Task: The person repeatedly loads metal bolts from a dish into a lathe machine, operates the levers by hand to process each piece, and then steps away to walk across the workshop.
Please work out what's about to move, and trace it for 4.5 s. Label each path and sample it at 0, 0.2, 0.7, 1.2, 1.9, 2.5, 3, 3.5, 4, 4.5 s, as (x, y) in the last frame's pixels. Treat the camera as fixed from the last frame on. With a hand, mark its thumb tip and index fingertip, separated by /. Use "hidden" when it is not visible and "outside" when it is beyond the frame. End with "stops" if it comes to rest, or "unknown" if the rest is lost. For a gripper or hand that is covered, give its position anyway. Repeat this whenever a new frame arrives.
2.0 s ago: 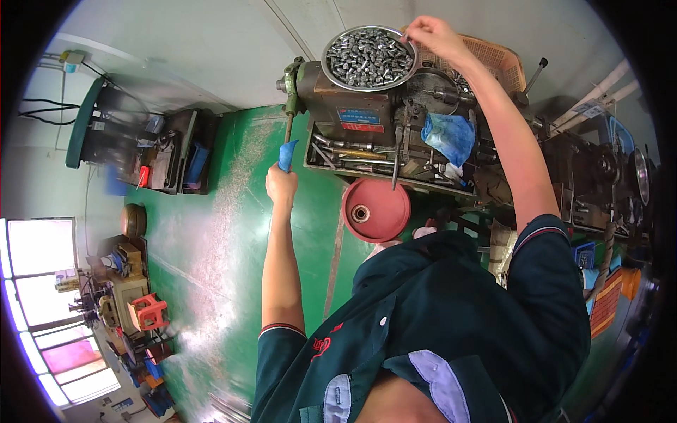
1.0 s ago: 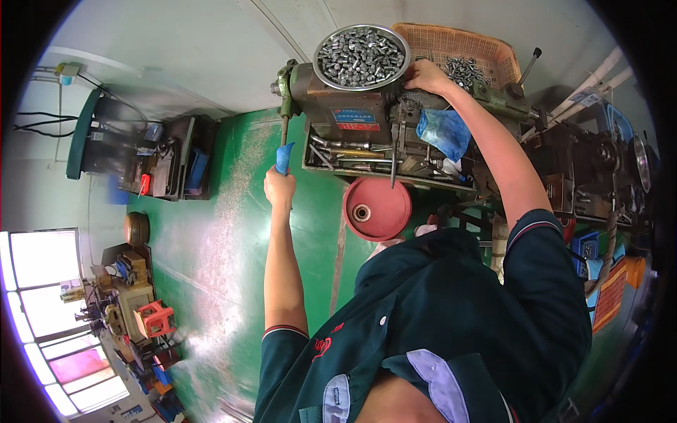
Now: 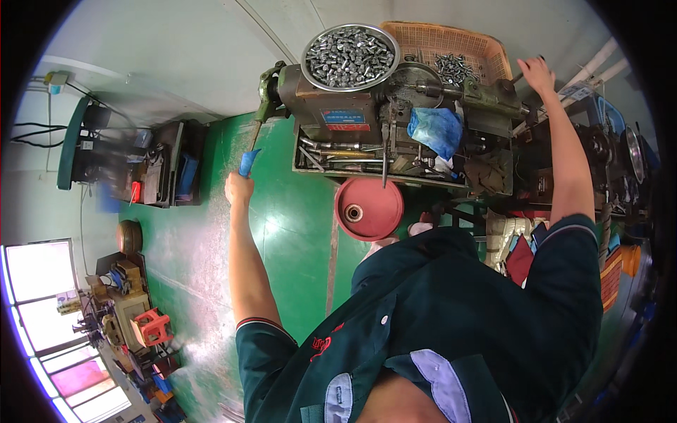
long lever with blue-wrapped handle: (249, 157) (249, 156) (250, 155) (250, 153) (250, 155) (274, 154) stops
metal lever with black knob: (523, 74) (537, 98) (538, 110) (537, 110) (518, 58) stops
small metal bolt: hidden hidden hidden hidden hidden hidden hidden (385, 57) (407, 64) hidden
right hand: (520, 52)/(527, 45) (548, 99)/(559, 101) (545, 117)/(559, 129) (544, 117)/(558, 129) (456, 63)/(458, 57) (397, 84)/(394, 77) (396, 44)/(405, 42) (389, 56)/(398, 52) (409, 73)/(408, 67) (398, 83)/(396, 76)

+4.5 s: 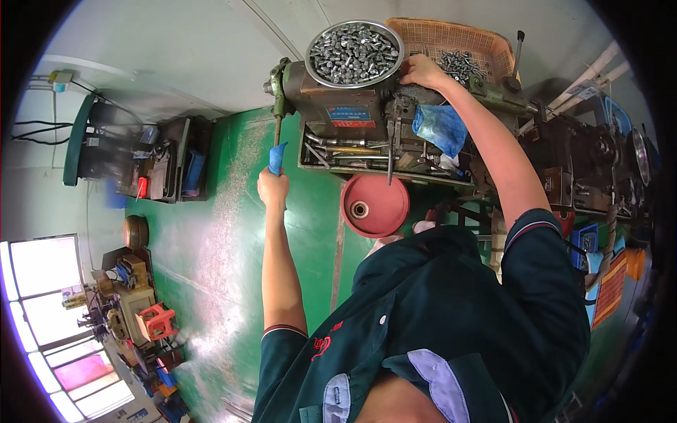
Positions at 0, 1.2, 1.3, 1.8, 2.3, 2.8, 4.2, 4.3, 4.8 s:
long lever with blue-wrapped handle: (276, 152) (252, 157) (253, 154) (255, 152) (254, 153) (255, 151) (277, 152) stops
metal lever with black knob: (517, 53) (535, 93) (539, 96) (539, 105) (538, 106) (542, 90) (525, 57) stops
small metal bolt: hidden hidden hidden hidden hidden hidden hidden (392, 55) (405, 37)
left hand: (280, 172)/(277, 170) (250, 175)/(250, 172) (250, 175)/(251, 171) (252, 173)/(252, 170) (252, 172)/(252, 170) (251, 174)/(251, 170) (280, 174)/(277, 171) stops
right hand: (402, 81)/(399, 74) (546, 93)/(558, 98) (549, 99)/(561, 105) (548, 114)/(562, 126) (547, 113)/(561, 126) (541, 89)/(555, 89) (397, 49)/(402, 43) (396, 52)/(400, 45) (410, 35)/(410, 35)

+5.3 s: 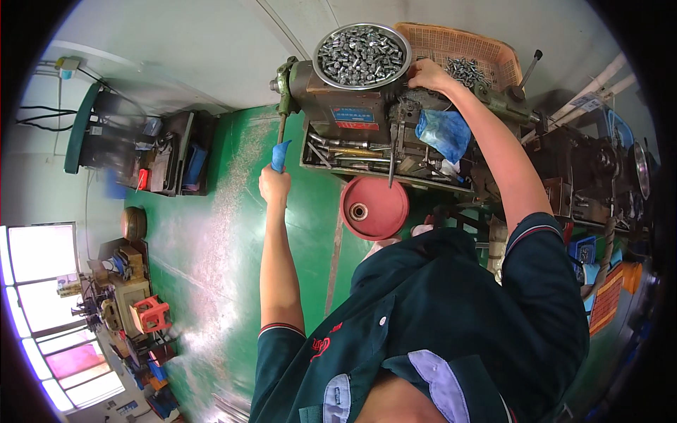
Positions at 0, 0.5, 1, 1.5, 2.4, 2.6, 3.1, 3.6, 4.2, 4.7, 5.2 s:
long lever with blue-wrapped handle: (279, 149) (280, 149) (259, 149) (255, 152) (258, 149) (258, 148) (256, 150) (274, 150) (282, 149) (290, 154) (290, 154)
metal lever with black knob: (530, 68) (530, 68) (530, 68) (541, 103) (543, 117) (543, 117) (518, 58) stops
left hand: (281, 171)/(279, 168) (281, 171)/(278, 167) (254, 169)/(254, 166) (252, 171)/(252, 168) (254, 169)/(254, 166) (254, 169)/(254, 165) (253, 170)/(253, 166) (276, 172)/(275, 170) (285, 170)/(276, 165) (325, 165)/(309, 146) (525, 246)/(526, 244)
right hand: (411, 84)/(409, 78) (406, 87)/(404, 78) (447, 59)/(447, 57) (552, 103)/(563, 105) (550, 125)/(565, 138) (550, 126)/(565, 138) (505, 70)/(512, 64) (406, 84)/(403, 76) (478, 78)/(481, 77) (476, 293)/(478, 293) (467, 365)/(467, 366)

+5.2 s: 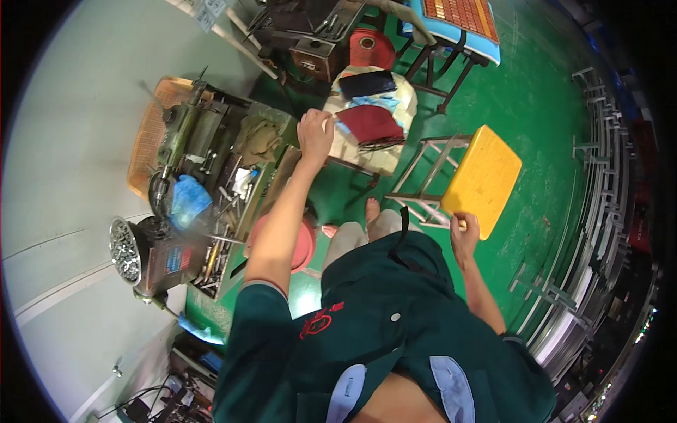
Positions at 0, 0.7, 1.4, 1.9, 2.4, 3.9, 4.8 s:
left hand: (330, 121)/(329, 118) (373, 99)/(365, 75) (368, 99)/(361, 72) (360, 96)/(347, 77) (328, 221)/(324, 214) (378, 313)/(373, 316) (375, 278)/(373, 279)
right hand: (456, 218)/(457, 218) (439, 350)/(437, 351) (432, 339)/(431, 339) (436, 327)/(435, 329) (455, 232)/(454, 233) (297, 168)/(301, 155) (487, 313)/(486, 315)

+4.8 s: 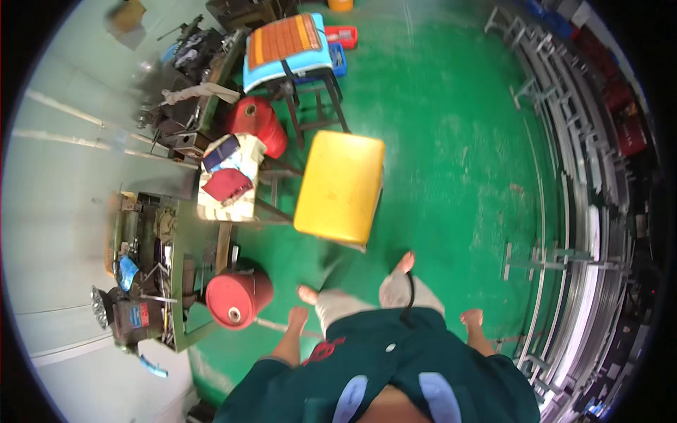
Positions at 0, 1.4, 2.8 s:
left hand: (305, 318)/(305, 318) (403, 127)/(400, 130) (328, 66)/(328, 69)
right hand: (462, 311)/(463, 314) (511, 212)/(511, 218) (341, 45)/(344, 45)

